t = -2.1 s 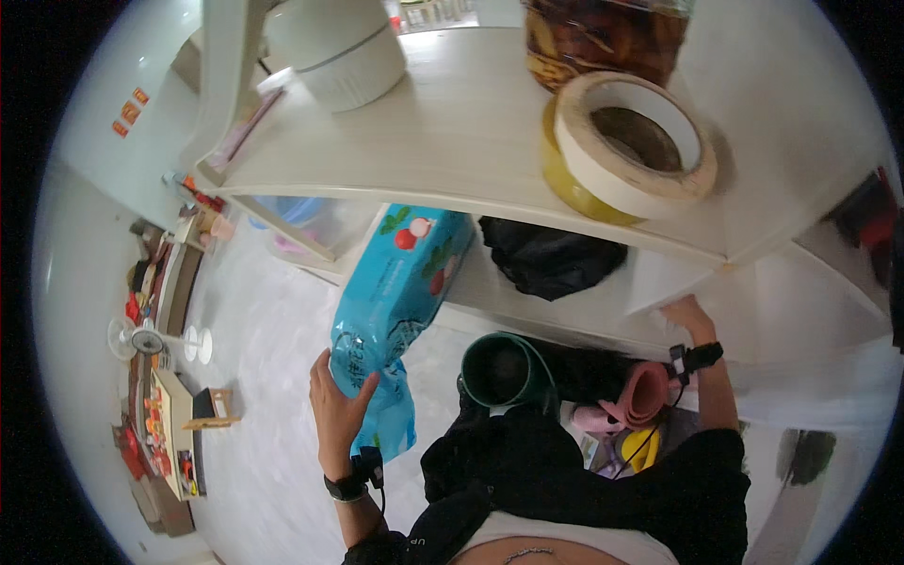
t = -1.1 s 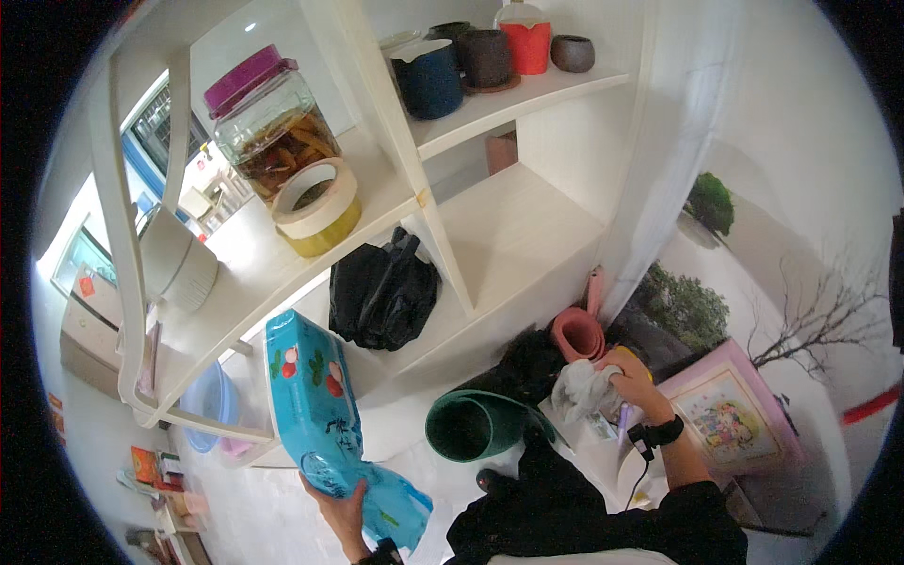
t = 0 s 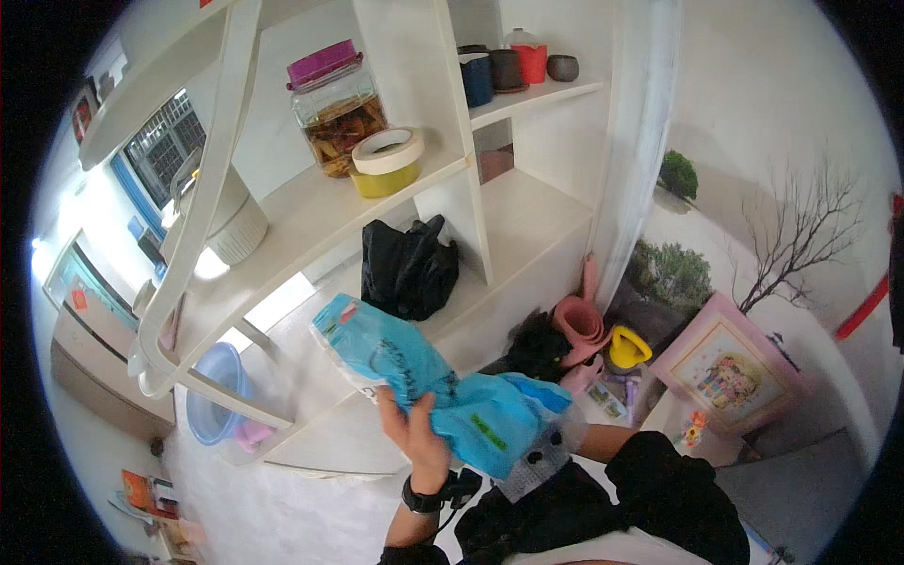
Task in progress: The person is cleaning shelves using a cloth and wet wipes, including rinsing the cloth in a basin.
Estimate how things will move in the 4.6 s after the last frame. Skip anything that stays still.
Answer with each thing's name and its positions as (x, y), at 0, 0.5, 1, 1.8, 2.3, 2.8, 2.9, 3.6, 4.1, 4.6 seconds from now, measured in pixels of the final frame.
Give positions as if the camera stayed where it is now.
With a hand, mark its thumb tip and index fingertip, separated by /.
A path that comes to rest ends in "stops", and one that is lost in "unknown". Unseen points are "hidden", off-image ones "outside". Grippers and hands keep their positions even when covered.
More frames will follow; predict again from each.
blue and white tissue pack: (412, 374) (551, 332) (612, 240) (559, 182) (557, 181) (551, 208) stops
grey-white cleaning cloth: (534, 399) (563, 381) (590, 363) (591, 333) (591, 317) (519, 329) (492, 355) (308, 477) (298, 448) (258, 474)
left hand: (418, 399)/(404, 389) (644, 442)/(628, 442) (682, 321)/(678, 309) (585, 209)/(577, 196) (599, 239)/(584, 226) (530, 353)/(509, 312) (496, 372)/(475, 340) (309, 482)/(291, 470) (304, 467)/(285, 453) (261, 490)/(246, 474)
right hand: (462, 454)/(438, 418) (634, 412)/(634, 383) (663, 359)/(663, 345) (585, 257)/(587, 248) (592, 298)/(594, 289) (524, 311)/(521, 316) (495, 338)/(491, 333) (351, 316)/(348, 268) (272, 264)/(287, 188) (256, 226)/(284, 157)

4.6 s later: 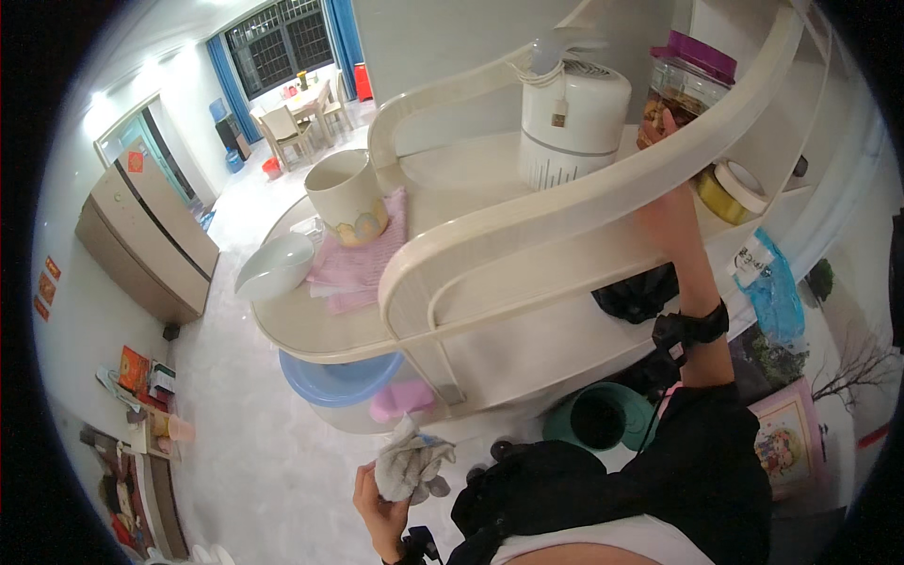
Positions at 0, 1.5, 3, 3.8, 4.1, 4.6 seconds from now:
grey-white cleaning cloth: (411, 465) (385, 456) (452, 460) (532, 426) (588, 393) (554, 440)
white cylindrical mosquito lamp: (571, 124) (682, 144) (523, 353) (507, 345) stops
left hand: (411, 485)/(391, 463) (375, 472)/(361, 458) (443, 482)/(422, 457) (523, 452)/(499, 405) (590, 415)/(564, 368) (535, 479)/(514, 442)
right hand: (618, 175)/(658, 119) (686, 178)/(730, 153) (516, 404)/(559, 335) (546, 452)/(541, 404) (606, 404)/(601, 382) (587, 447)/(571, 398)

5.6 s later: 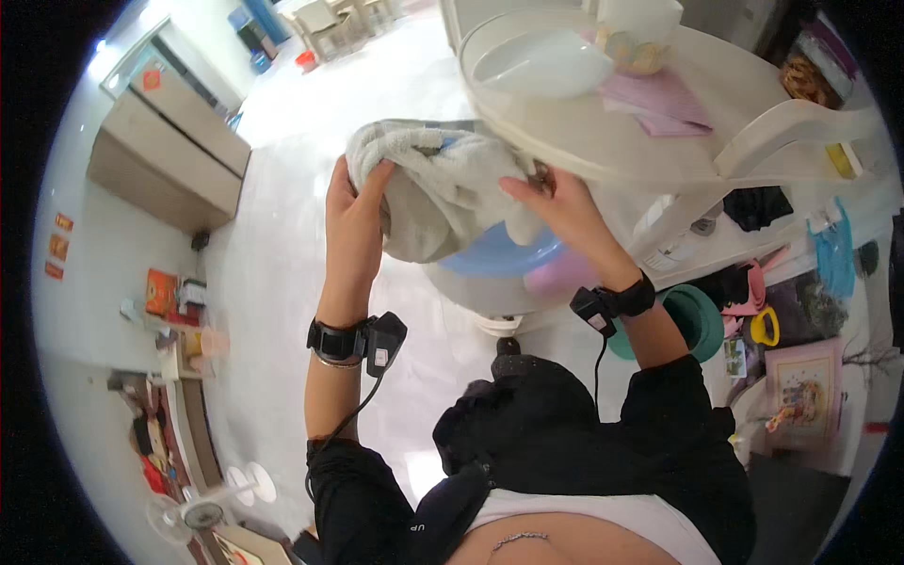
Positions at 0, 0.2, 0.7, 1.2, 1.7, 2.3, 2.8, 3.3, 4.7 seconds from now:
grey-white cleaning cloth: (441, 186) (454, 184) (483, 211) (498, 219) (498, 220) (496, 208) (479, 193) (448, 165) (470, 190)
left hand: (383, 166)/(382, 152) (424, 170)/(424, 157) (458, 219)/(482, 169) (460, 245)/(505, 206) (467, 214)/(488, 206) (469, 238)/(504, 209) (459, 152)/(471, 146) (409, 108)/(426, 97) (446, 199)/(462, 172)
right hand: (505, 192)/(514, 151) (519, 209)/(525, 181) (513, 248)/(533, 212) (565, 264)/(578, 251) (552, 300)/(581, 274) (580, 295)/(604, 266) (526, 275)/(565, 229) (458, 222)/(478, 192) (498, 187)/(494, 175)

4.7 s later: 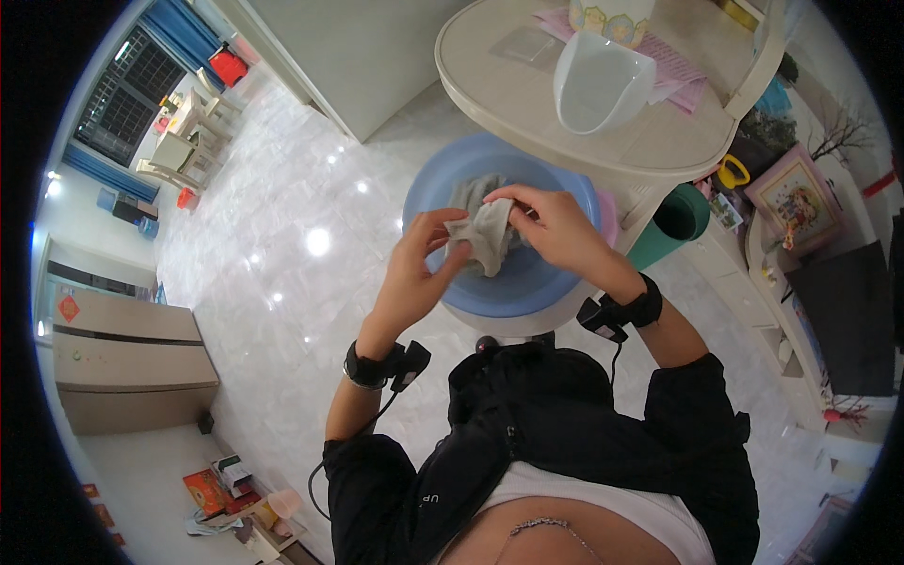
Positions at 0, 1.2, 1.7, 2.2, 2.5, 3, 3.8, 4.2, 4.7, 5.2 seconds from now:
grey-white cleaning cloth: (483, 229) (413, 183) (476, 223) (464, 231) (464, 240) (449, 197) (475, 223) (486, 212) (489, 234) (487, 247)
left hand: (464, 252)/(463, 216) (365, 167)/(358, 150) (425, 243)/(419, 230) (468, 252)/(445, 178) (434, 242)/(441, 211) (423, 191)/(410, 152) (479, 285)/(452, 219) (501, 269)/(480, 201) (475, 248)/(465, 211) (471, 249)/(476, 215)
right hand: (511, 211)/(495, 200) (487, 238)/(479, 215) (494, 223)/(497, 175) (460, 253)/(448, 209) (469, 263)/(463, 214) (460, 265)/(463, 183) (492, 209)/(480, 185) (511, 183)/(487, 183) (536, 246)/(515, 217) (498, 268)/(479, 252)

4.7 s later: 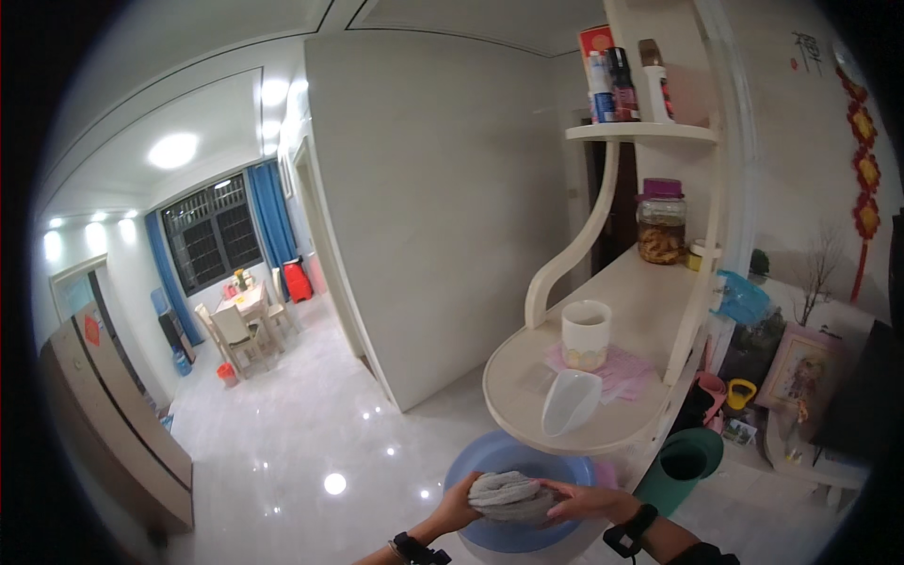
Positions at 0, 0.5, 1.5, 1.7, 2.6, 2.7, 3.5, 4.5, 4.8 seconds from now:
left hand: (497, 507)/(492, 479) (494, 507)/(501, 483) (505, 538)/(515, 491) (504, 538)/(514, 513) (494, 510)/(503, 492) (493, 512)/(501, 493) (497, 510)/(499, 493) (493, 502)/(499, 478) (488, 499)/(506, 480)
right hand: (547, 505)/(532, 485) (514, 520)/(500, 511) (533, 510)/(519, 497) (531, 513)/(517, 499) (523, 490)/(497, 506) (514, 521)/(495, 515) (510, 530)/(512, 500) (550, 474)/(526, 472) (538, 467)/(491, 495)

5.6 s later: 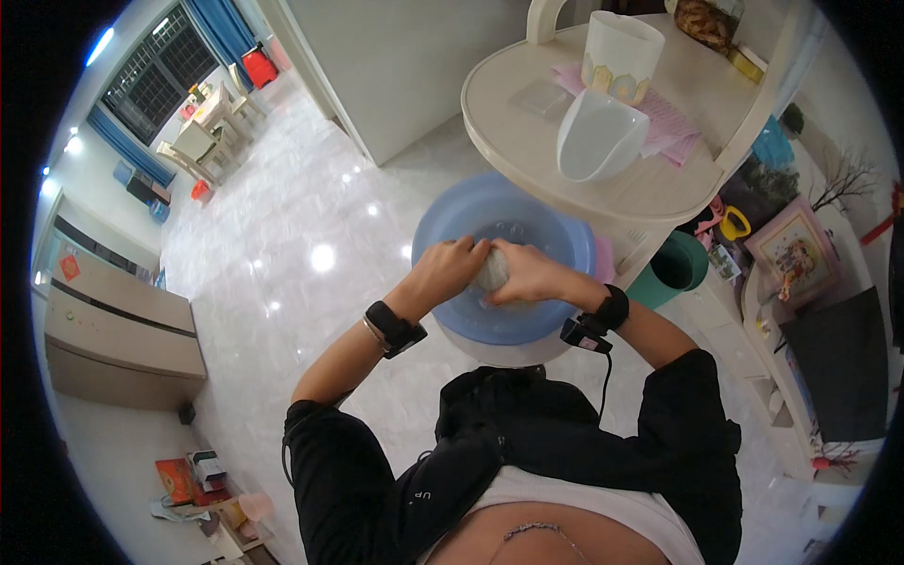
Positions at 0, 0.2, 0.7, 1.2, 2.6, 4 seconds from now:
grey-white cleaning cloth: (490, 271) (492, 271) (492, 278) (496, 277) (486, 268) (490, 300)
left hand: (471, 265)/(483, 247) (473, 271)/(485, 249) (484, 306)/(482, 251) (461, 273)/(478, 240) (472, 279)/(472, 252) (471, 279)/(492, 255)
right hand: (492, 302)/(491, 252) (493, 301)/(494, 253) (503, 308)/(487, 247) (519, 226)/(476, 253) (498, 294)/(491, 250) (499, 324)/(467, 302)

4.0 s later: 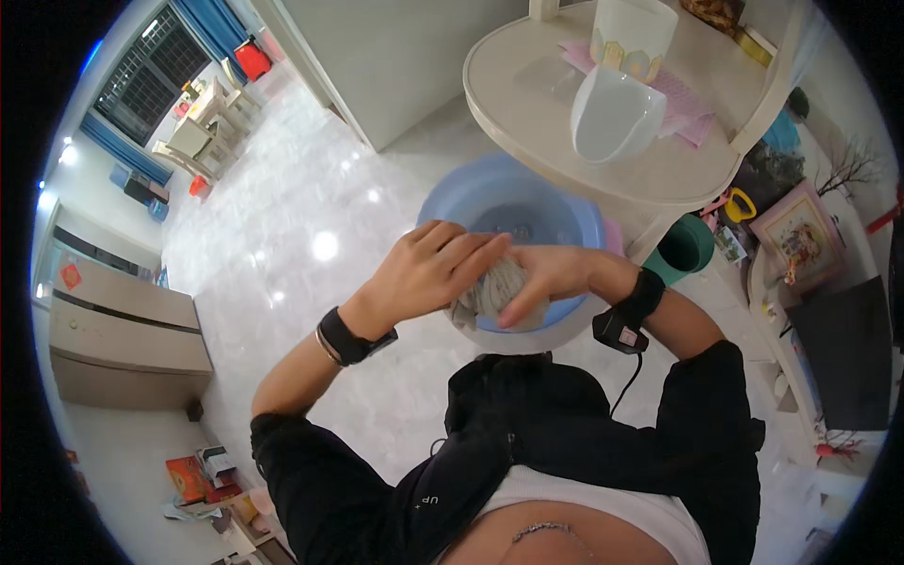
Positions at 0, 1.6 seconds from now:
grey-white cleaning cloth: (494, 290) (459, 269)
left hand: (474, 268)/(495, 242) (461, 316)/(470, 241)
right hand: (505, 316)/(470, 291) (476, 278)/(474, 230)

